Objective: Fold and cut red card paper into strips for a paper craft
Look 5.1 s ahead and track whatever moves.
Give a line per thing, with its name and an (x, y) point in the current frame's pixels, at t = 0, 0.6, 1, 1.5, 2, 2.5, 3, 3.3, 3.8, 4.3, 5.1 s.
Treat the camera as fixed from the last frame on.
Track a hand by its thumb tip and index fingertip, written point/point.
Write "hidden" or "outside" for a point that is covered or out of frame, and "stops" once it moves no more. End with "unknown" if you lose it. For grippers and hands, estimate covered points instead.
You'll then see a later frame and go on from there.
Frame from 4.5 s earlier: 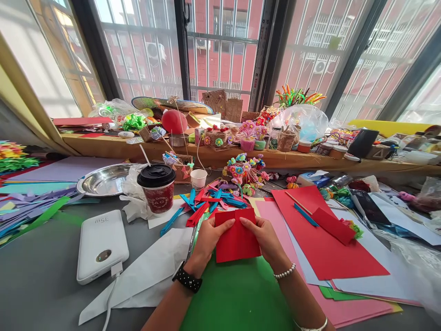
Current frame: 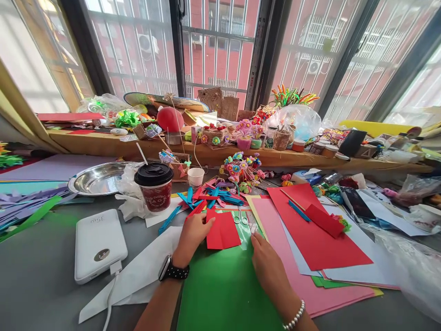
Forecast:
red card paper: (223, 231) (226, 237) (221, 238) (221, 238) (221, 238) (224, 242) (224, 243) (224, 244) (225, 244) (224, 241) (226, 238)
clear patterned ruler: (254, 229) (257, 235) (230, 249) (231, 249) (231, 249) (231, 251) (231, 251) (231, 251) (231, 251) (232, 252) (237, 268)
left hand: (212, 218)/(208, 227) (213, 221)/(205, 231) (214, 222)/(206, 231) (215, 222)/(210, 235) (217, 221)/(213, 234) (223, 224)/(224, 231) (219, 229)/(218, 236) (221, 228)/(220, 236) (223, 228)/(222, 236) (218, 228)/(218, 236) (216, 229)/(214, 237)
right hand: (262, 252)/(249, 237) (261, 245)/(252, 232) (237, 254)/(232, 235) (228, 257)/(224, 229) (229, 256)/(227, 223) (229, 258)/(229, 219) (228, 258)/(228, 221) (228, 258)/(229, 221) (228, 258)/(228, 223) (229, 258)/(228, 222) (245, 262)/(235, 245)

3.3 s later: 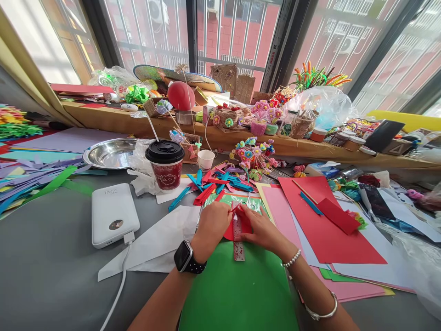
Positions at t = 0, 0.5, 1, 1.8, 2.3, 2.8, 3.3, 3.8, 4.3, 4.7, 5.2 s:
red card paper: (232, 226) (232, 227) (232, 224) (234, 221) (236, 222) (232, 221) (231, 221) (231, 222) (234, 223) (241, 220) (235, 221)
clear patterned ruler: (238, 234) (238, 233) (239, 234) (243, 250) (261, 222) (244, 231) (239, 232) stops
left hand: (229, 211)/(227, 218) (231, 211)/(229, 218) (226, 211)/(225, 218) (224, 211)/(222, 219) (226, 210)/(223, 219) (227, 209)/(222, 220) (227, 210)/(223, 219) (230, 210)/(226, 218) (231, 213)/(231, 220) (235, 214)/(235, 220) (226, 222)/(225, 231)
right hand: (235, 240)/(237, 205) (235, 240)/(236, 207) (236, 240)/(236, 206) (251, 245)/(242, 229) (259, 217)/(258, 210) (246, 223)/(249, 205) (240, 241)/(240, 213) (238, 242)/(235, 217) stops

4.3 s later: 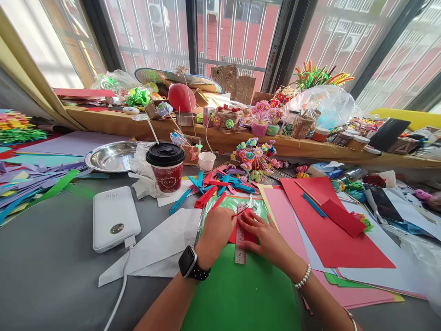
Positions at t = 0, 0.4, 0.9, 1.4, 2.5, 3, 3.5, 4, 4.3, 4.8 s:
red card paper: (236, 226) (243, 223) (237, 224) (238, 220) (254, 231) (245, 199) (253, 192) (255, 188) (241, 197) (235, 200)
red card paper half: hidden hidden hidden hidden (249, 215) (249, 229) (252, 224) (250, 224) (253, 230) (253, 230)
left hand: (233, 215)/(233, 222) (237, 217)/(237, 223) (228, 225)/(227, 234) (230, 229)/(226, 236) (236, 241)/(237, 251) (241, 210)/(236, 219) (243, 210)/(237, 200) (240, 217)/(240, 204) (239, 201)/(236, 202) (236, 197)/(236, 199)
right hand: (239, 245)/(236, 219) (239, 246)/(236, 223) (239, 245)/(237, 221) (239, 245)/(237, 222) (240, 244)/(236, 224) (246, 225)/(243, 224) (263, 192)/(263, 194) (261, 196)/(264, 199) (250, 203)/(247, 202) (250, 209)/(242, 195)

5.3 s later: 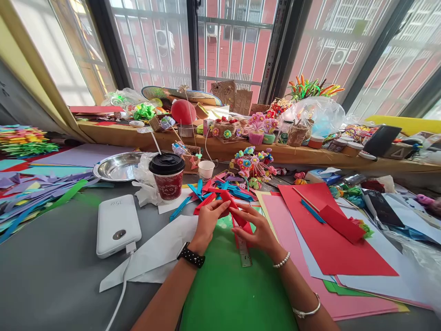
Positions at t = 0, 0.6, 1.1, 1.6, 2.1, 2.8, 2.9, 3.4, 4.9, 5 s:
red card paper: (231, 206) (241, 217) (237, 211) (237, 211) (236, 210) (239, 211) (239, 214) (240, 221) (238, 218) (237, 219)
left hand: (231, 203)/(231, 202) (248, 219)/(248, 220) (241, 212)/(241, 212) (241, 211)/(240, 212) (238, 209)/(238, 210) (237, 209)/(235, 208) (238, 212)/(237, 209) (240, 218)/(241, 219) (231, 211)/(230, 216) (231, 211)/(230, 216)
right hand: (237, 227)/(232, 208) (247, 210)/(243, 212) (243, 216)/(239, 217) (242, 217)/(242, 221) (241, 218)/(242, 224) (247, 213)/(244, 217) (247, 215)/(243, 218) (244, 218)/(241, 222) (244, 214)/(243, 219) (245, 214)/(243, 219)

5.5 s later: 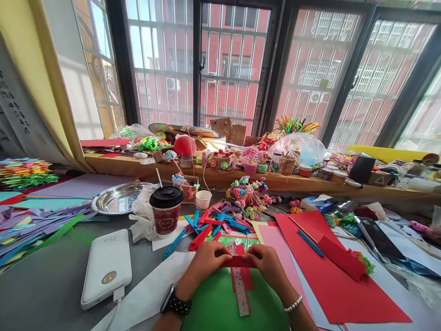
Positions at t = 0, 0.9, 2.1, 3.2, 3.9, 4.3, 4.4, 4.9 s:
red card paper: (238, 261) (236, 258) (242, 247) (240, 255) (238, 248) (237, 246) (237, 246) (240, 246)
left hand: (231, 255)/(233, 258) (229, 251)/(230, 254) (221, 237)/(224, 236) (239, 262)/(244, 247) (242, 256)/(242, 246) (239, 253)/(240, 241) (237, 252)/(239, 239) (243, 256)/(241, 241)
right hand: (244, 252)/(244, 259) (245, 247)/(245, 254) (252, 244)/(250, 249) (249, 246)/(246, 251) (251, 244)/(247, 241) (248, 245)/(245, 249) (249, 244)/(246, 251) (245, 249)/(244, 250)

